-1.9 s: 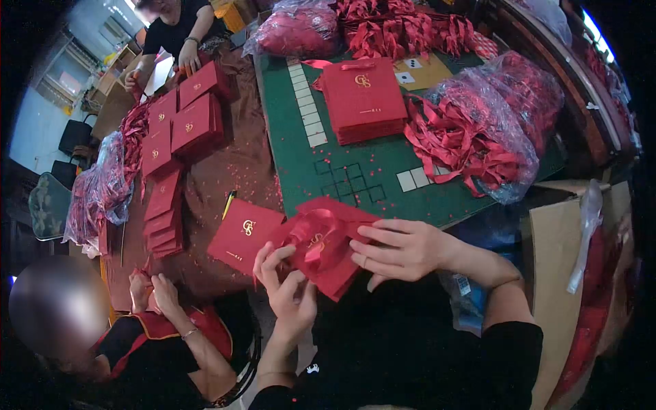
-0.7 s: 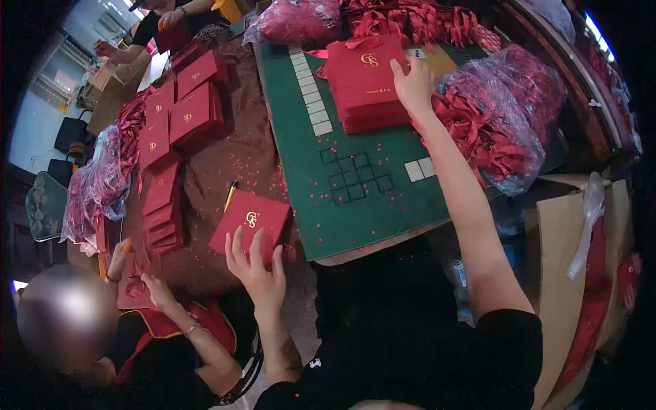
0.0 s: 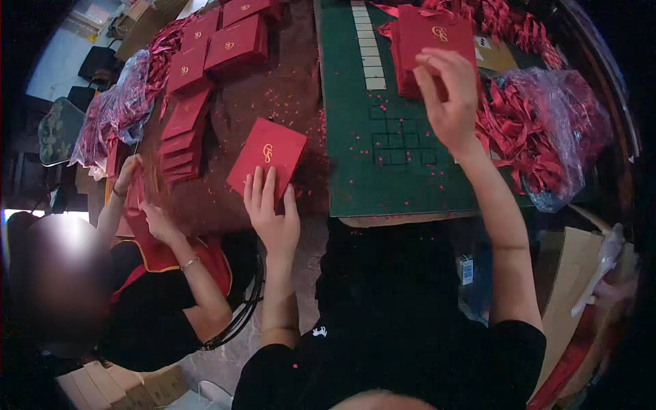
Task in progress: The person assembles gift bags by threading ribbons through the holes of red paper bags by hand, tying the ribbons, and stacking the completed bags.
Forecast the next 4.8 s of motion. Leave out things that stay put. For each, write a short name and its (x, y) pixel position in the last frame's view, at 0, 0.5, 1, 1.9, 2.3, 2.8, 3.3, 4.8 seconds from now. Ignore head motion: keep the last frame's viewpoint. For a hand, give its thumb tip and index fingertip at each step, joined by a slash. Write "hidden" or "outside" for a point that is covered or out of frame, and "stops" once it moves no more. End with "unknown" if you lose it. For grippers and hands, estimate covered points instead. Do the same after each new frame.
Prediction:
red paper gift bag with gold logo: (268, 160) (379, 162) (410, 185) (405, 197) (399, 199) (405, 199) (403, 204) (416, 196)
red satin ribbon: hidden hidden hidden hidden hidden (516, 231) (426, 245) hidden
left hand: (287, 189)/(273, 170) (366, 220)/(361, 202) (397, 183)/(386, 145) (401, 196)/(378, 156) (398, 193)/(370, 156) (398, 194)/(374, 158) (376, 181)/(365, 164) (388, 184)/(399, 166)
right hand: (417, 71)/(424, 59) (392, 145)/(386, 124) (451, 118)/(451, 117) (492, 121)/(495, 111) (551, 91)/(545, 83) (602, 259)/(591, 261) (395, 178)/(395, 183) (403, 176)/(406, 178)

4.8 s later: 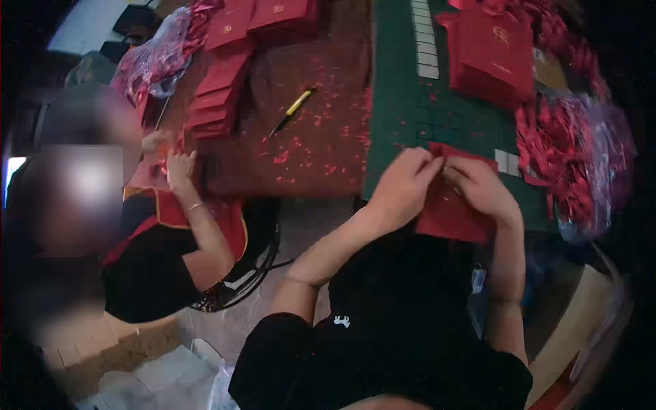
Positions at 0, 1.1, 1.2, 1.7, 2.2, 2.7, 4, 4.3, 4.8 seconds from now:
red paper gift bag with gold logo: (456, 197) (457, 202) (458, 202) (459, 203) (460, 187) (457, 187) (456, 188) (456, 187) (448, 181)
red satin ribbon: hidden (403, 165) (396, 163) (397, 168) (460, 222) (477, 150) (458, 172) (453, 170) (449, 166)
left hand: (428, 178)/(442, 162) (374, 169)/(380, 142) (425, 212)/(436, 176) (433, 212)/(436, 175) (432, 197)/(430, 161) (410, 201)/(417, 185) (416, 215)/(422, 207) (412, 214)/(425, 206) (420, 215)/(423, 207)
right hand: (444, 172)/(446, 176) (438, 182)/(451, 189) (438, 182)/(450, 188) (444, 180)/(456, 191) (467, 267)/(460, 269) (467, 182)/(452, 187) (436, 212)/(444, 209) (437, 203)/(443, 203) (431, 212)/(442, 206)

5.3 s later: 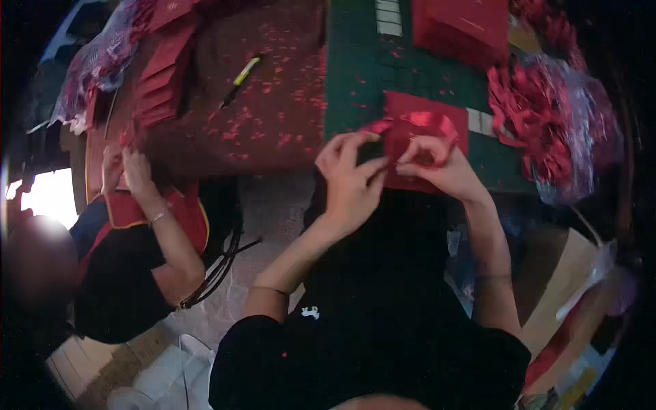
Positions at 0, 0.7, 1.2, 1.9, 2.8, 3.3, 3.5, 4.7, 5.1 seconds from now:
red paper gift bag with gold logo: (425, 141) (428, 148) (427, 149) (427, 147) (412, 145) (406, 141) (409, 143) (410, 148) (407, 149)
red satin ribbon: (428, 121) (429, 123) (428, 127) (372, 150) (352, 150) (355, 155) hidden hidden hidden
red satin ribbon: hidden hidden hidden hidden hidden (455, 87) (459, 90) (448, 72) (454, 79)
left hand: (379, 173)/(385, 161) (377, 172)/(389, 163) (379, 175)/(389, 173) (313, 167)/(316, 163) (343, 130)/(351, 110) (352, 126)/(354, 106) (355, 126)/(358, 107) (354, 124)/(366, 111) (357, 122)/(367, 112)
right hand: (399, 171)/(408, 167) (402, 173)/(412, 169) (408, 182)/(413, 169) (425, 172)/(421, 155) (518, 99)/(522, 98) (455, 96)/(453, 90) (396, 118)/(398, 112) (380, 122)/(388, 121) (378, 113)/(389, 119)

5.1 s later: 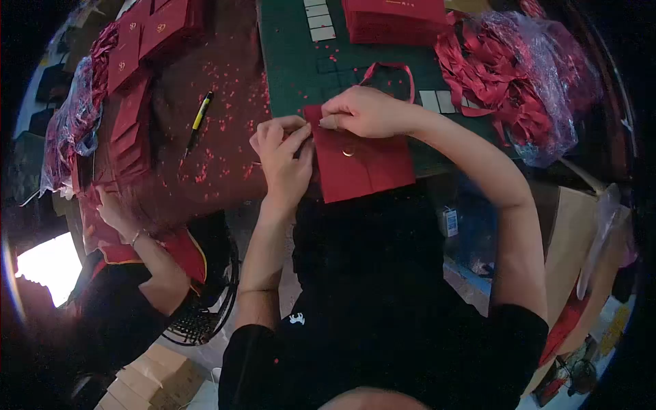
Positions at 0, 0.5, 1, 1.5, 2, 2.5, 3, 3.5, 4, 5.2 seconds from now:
red paper gift bag with gold logo: (362, 152) (359, 153) (362, 151) (364, 155) (362, 155) (359, 142) (356, 143) (357, 143) (361, 144) outside
red satin ribbon: hidden hidden hidden (300, 174) (264, 165) (264, 165) (264, 165) (264, 165) hidden hidden
red satin ribbon: (392, 67) (393, 67) (392, 67) (380, 71) (376, 82) (370, 174) (352, 122) (354, 126) (339, 140) outside
stack of red gift bags: (395, 23) (395, 23) (395, 23) (395, 23) (395, 23) (395, 23) (395, 23) (395, 23) (395, 23) (392, 3)
left hand: (307, 138)/(312, 127) (302, 140)/(308, 129) (306, 142)/(309, 132) (281, 145)/(276, 141) (333, 171)/(308, 132) (337, 162)/(309, 127) (319, 178)/(319, 164) (321, 183)/(320, 169) (324, 193)/(327, 180) outside
right hand: (323, 125)/(337, 127) (317, 125)/(334, 127) (317, 125)/(330, 125) (327, 136)/(346, 135) (327, 141)/(344, 138) (415, 231)/(414, 226) (350, 162)/(352, 160) (345, 177)/(353, 174) (337, 191)/(339, 182) outside

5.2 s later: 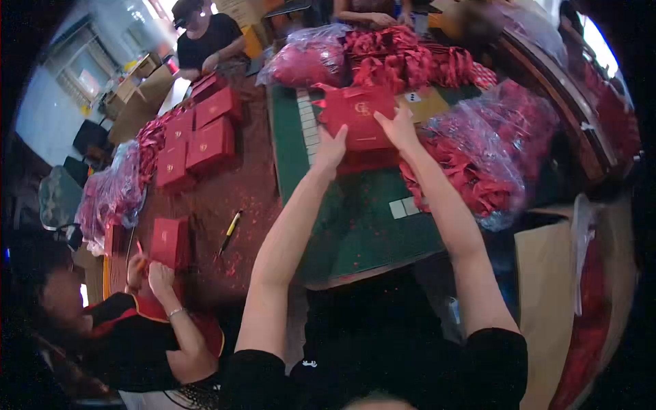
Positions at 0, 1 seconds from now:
red paper gift bag with gold logo: (361, 118) (255, 169)
stack of red gift bags: (363, 135) (262, 169)
left hand: (343, 123)/(329, 120) (279, 224)/(220, 224)
right hand: (374, 111)/(385, 105) (275, 176)/(264, 143)

